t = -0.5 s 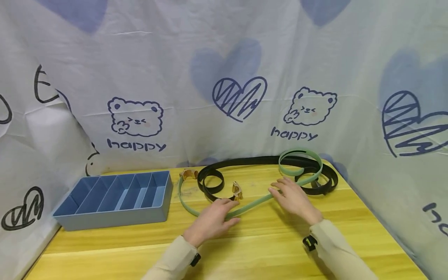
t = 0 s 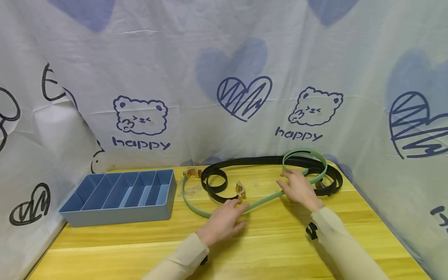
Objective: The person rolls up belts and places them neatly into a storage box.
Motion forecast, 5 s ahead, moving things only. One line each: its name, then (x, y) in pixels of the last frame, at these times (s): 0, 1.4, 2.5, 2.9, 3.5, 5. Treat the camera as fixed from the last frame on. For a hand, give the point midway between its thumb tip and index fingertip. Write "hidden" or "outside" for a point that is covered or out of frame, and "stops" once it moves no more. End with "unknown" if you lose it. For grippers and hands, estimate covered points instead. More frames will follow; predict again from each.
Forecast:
green belt with gold buckle: (262, 201) (267, 215) (261, 229) (264, 226) (264, 226) (265, 230)
left hand: (246, 210) (231, 216) (224, 225) (250, 213) (252, 208) (246, 206)
right hand: (275, 175) (289, 160) (260, 200) (258, 200) (253, 197) (246, 202)

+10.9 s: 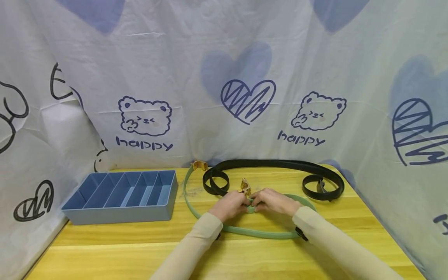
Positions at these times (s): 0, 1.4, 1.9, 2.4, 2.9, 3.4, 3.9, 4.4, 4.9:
green belt with gold buckle: (260, 234) (260, 239) (259, 240) (258, 242) (258, 243) (258, 245) stops

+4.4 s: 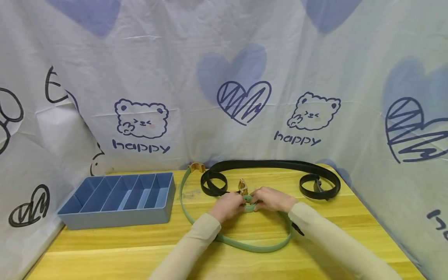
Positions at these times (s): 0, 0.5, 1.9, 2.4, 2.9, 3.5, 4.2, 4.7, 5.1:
green belt with gold buckle: (254, 248) (253, 247) (248, 241) (248, 240) (247, 239) (246, 239) (244, 236) stops

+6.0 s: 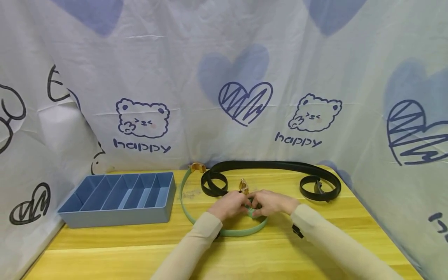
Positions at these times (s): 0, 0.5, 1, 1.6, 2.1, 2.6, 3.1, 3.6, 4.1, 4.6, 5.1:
green belt with gold buckle: (242, 233) (242, 230) (252, 212) (251, 213) (253, 214) (253, 213) (250, 214) stops

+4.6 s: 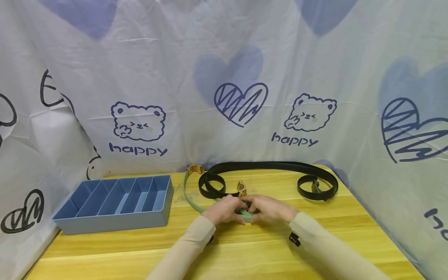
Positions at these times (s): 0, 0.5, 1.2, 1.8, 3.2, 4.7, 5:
left hand: (246, 214) (246, 214) (244, 215) (244, 214) (208, 188) (239, 206) (242, 215)

